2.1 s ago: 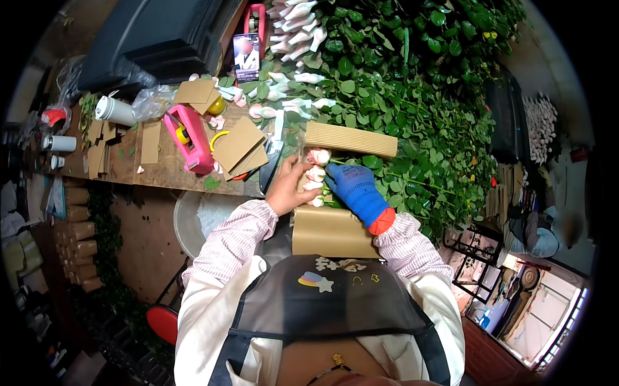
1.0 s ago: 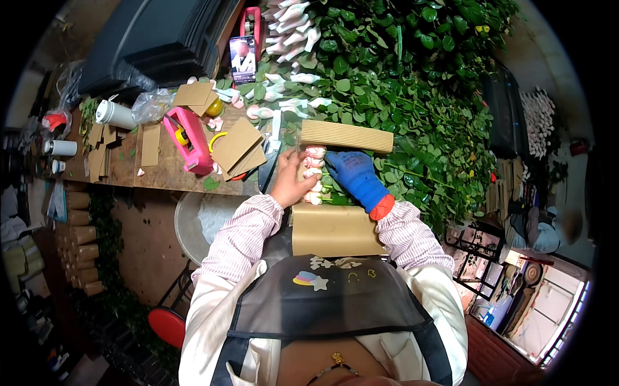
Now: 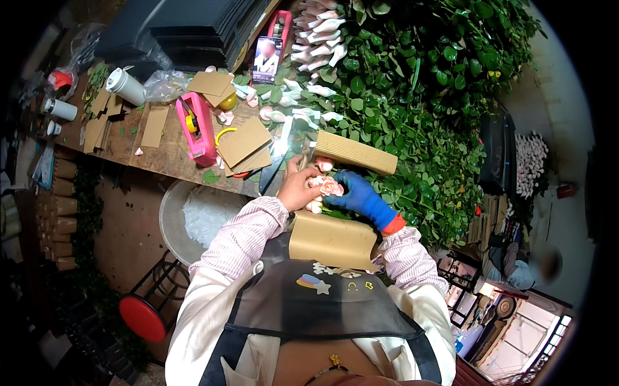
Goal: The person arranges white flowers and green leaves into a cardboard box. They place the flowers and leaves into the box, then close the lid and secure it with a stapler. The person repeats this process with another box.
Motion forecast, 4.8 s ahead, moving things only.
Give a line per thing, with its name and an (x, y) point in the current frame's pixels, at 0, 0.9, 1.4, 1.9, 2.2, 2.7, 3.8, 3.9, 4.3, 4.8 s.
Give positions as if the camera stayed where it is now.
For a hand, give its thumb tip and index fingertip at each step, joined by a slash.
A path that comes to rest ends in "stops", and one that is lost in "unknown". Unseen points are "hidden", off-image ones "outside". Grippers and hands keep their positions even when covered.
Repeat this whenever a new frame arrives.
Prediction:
bunch of pale pink roses: (324, 187) (315, 187) (310, 187) (308, 192) (307, 192) (308, 194) (313, 192) stops
pale pink rose: hidden hidden hidden hidden (326, 90) (353, 81) (325, 164) stops
white mesh bud sleeve: hidden hidden hidden hidden (323, 89) (351, 80) (321, 162) (320, 161) (304, 158) (298, 136)
left hand: (322, 191)/(317, 177) (317, 187)/(305, 162) (315, 186)/(309, 167) (313, 181)/(306, 171) (312, 181)/(306, 170) (313, 182)/(308, 171) (319, 178)/(313, 168) (320, 175)/(312, 164) (289, 156)/(287, 158) (321, 179)/(309, 166)
right hand: (327, 200)/(330, 182) (330, 178)/(333, 166) (324, 179)/(327, 175) (386, 197)/(388, 195) (404, 139)/(401, 136) (423, 121)/(425, 120) (341, 175)/(346, 170) (342, 174)/(346, 171) (338, 173)/(345, 169) (342, 179)/(347, 172)

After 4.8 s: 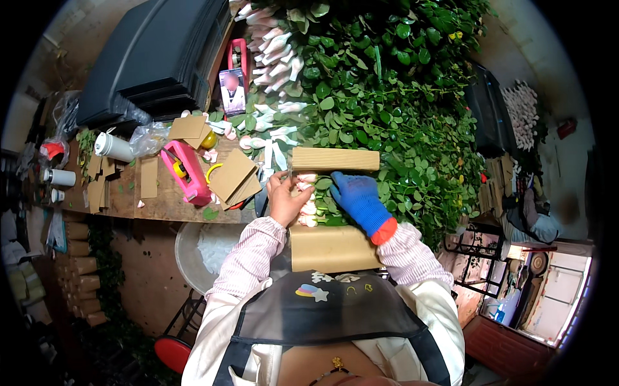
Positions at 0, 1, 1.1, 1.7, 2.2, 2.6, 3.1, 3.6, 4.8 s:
corrugated cardboard wrapper: (333, 246) (333, 246) (333, 246) (333, 196) (328, 199) (337, 185) (339, 180) (339, 185) (338, 186)
small cardboard divider: (231, 174) (231, 174) (231, 174) (231, 174) (231, 174) (231, 174) (229, 183) (319, 201) (356, 196)
left hand: (312, 192)/(298, 182) (309, 191)/(298, 184) (309, 191)/(298, 183) (300, 191)/(299, 181) (325, 215)/(329, 180) (302, 204)/(319, 187) (329, 205)/(335, 184) (316, 210)/(320, 192) (312, 231)/(313, 187)
right hand: (331, 187)/(335, 179) (325, 194)/(323, 183) (333, 196)/(331, 185) (350, 236)/(344, 220) (333, 211)/(334, 191) (268, 219)/(261, 208) (243, 184)/(240, 180) (325, 202)/(336, 211) (423, 179)/(418, 172)

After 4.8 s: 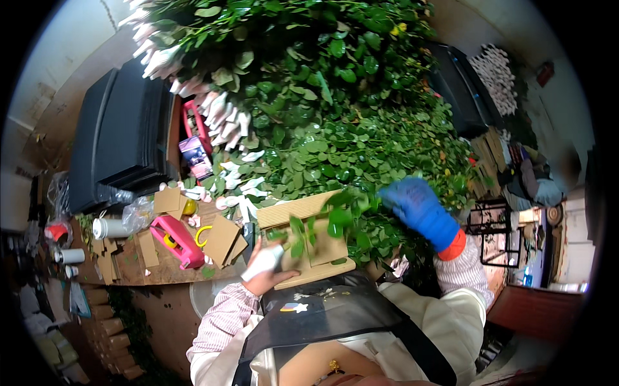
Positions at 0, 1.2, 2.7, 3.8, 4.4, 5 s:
pale pink rose: (265, 262) (293, 269) stops
pale pink rose: hidden (212, 194) (293, 251) (294, 259) stops
pale pink rose: hidden hidden hidden hidden (276, 254) (288, 246)
white mesh bud sleeve: hidden hidden hidden hidden (273, 256) (286, 247)
white mesh bud sleeve: hidden (209, 194) (291, 251) (292, 259) stops
white mesh bud sleeve: (262, 263) (291, 269) stops
left hand: (296, 274)/(286, 237) (292, 276)/(293, 252) (286, 265)/(288, 243) (287, 252)/(286, 244) (288, 254)/(274, 228) (288, 253)/(286, 235)
right hand: (392, 202)/(384, 198) (397, 182)/(388, 173) (382, 229)/(379, 224) (410, 190)/(398, 177) (403, 216)/(397, 207) (404, 202)/(396, 194)

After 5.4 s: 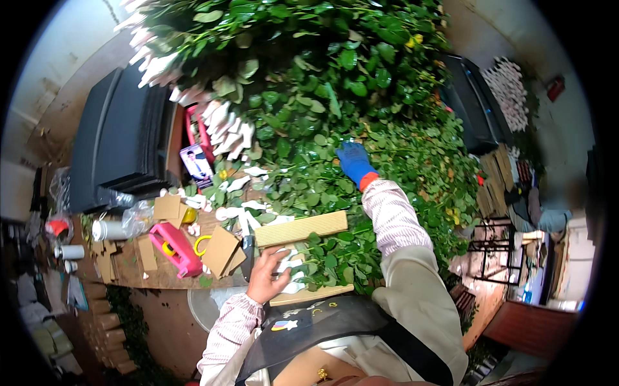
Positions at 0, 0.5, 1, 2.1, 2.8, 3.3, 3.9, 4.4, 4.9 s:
pale pink rose: (292, 263) (292, 263) hidden (275, 278) (275, 278) (275, 278) (275, 278) (275, 278) (279, 271)
pale pink rose: hidden (304, 145) (280, 270) (275, 257) (274, 257) (276, 258) (278, 254) (281, 263) (281, 263)
white mesh bud sleeve: hidden (304, 140) (288, 255) (284, 244) (284, 244) (285, 246) (242, 245) hidden hidden
white mesh bud sleeve: (290, 263) (288, 267) hidden (264, 288) (264, 288) (264, 288) (264, 288) (264, 288) (257, 288)
left hand: (289, 271)/(288, 252) (290, 269)/(287, 250) (290, 267)/(284, 245) (284, 249)/(278, 254) (284, 252)/(274, 249) (284, 250)/(279, 258) (262, 260)/(259, 266) (269, 254)/(271, 261) (287, 267)/(278, 265)
right hand: (337, 154)/(336, 147) (407, 169)/(407, 158) (389, 241)/(374, 224) (309, 240)/(313, 232) (312, 241)/(315, 232) (311, 241)/(314, 232) (311, 249)/(314, 236) (312, 244)/(315, 234) (311, 252)/(316, 233)

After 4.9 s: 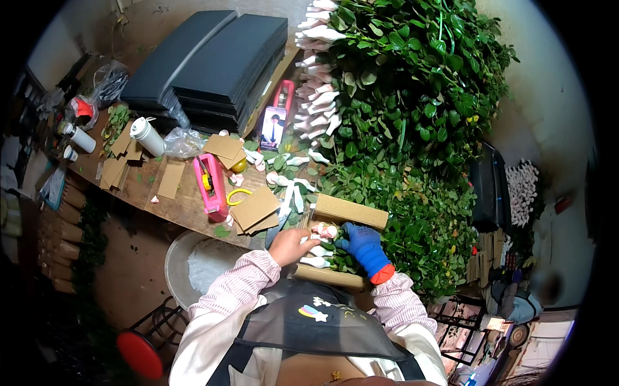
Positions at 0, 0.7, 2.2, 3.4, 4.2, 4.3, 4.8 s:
white mesh bud sleeve: (313, 238) (273, 240) hidden hidden hidden hidden hidden
white mesh bud sleeve: (317, 251) (317, 251) (289, 279) hidden hidden hidden hidden
left hand: (319, 244)/(307, 241) (284, 241)/(276, 244) (310, 255)/(303, 261) (314, 268)/(307, 231) (317, 251)/(312, 240) (318, 250)/(312, 240) (319, 247)/(311, 227)
right hand: (336, 244)/(345, 230) (341, 246)/(347, 229) (328, 266)/(332, 259) (327, 257)/(330, 252) (331, 254)/(333, 246) (334, 253)/(338, 237) (329, 241)/(334, 236)

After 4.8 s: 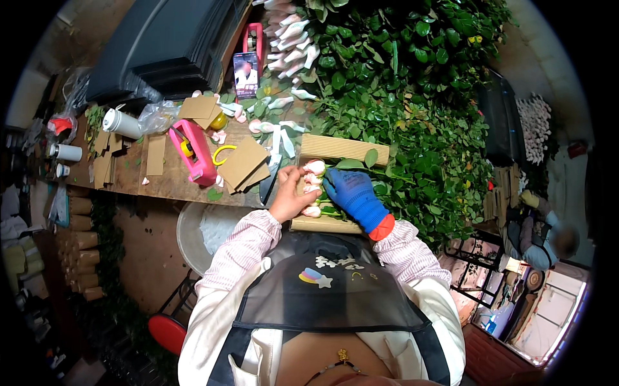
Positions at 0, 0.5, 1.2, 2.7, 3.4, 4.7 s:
corrugated cardboard wrapper: (337, 180) (337, 180) (337, 180) (329, 228) (330, 183) (334, 181)
small cardboard divider: (242, 162) (242, 162) (247, 156) (325, 190) (318, 165) hidden
black outer wrapping sheet: hidden hidden hidden hidden (333, 222) (341, 155)
left hand: (318, 192)/(305, 172) (321, 185)/(315, 173) (249, 176)/(230, 150) (318, 212)/(322, 174) (314, 205)/(327, 190) (300, 187)/(297, 187)
right hand: (327, 184)/(332, 178) (333, 188)/(327, 170) (340, 189)/(339, 166) (353, 249)/(353, 238) (333, 177)/(340, 172) (340, 193)/(331, 179)

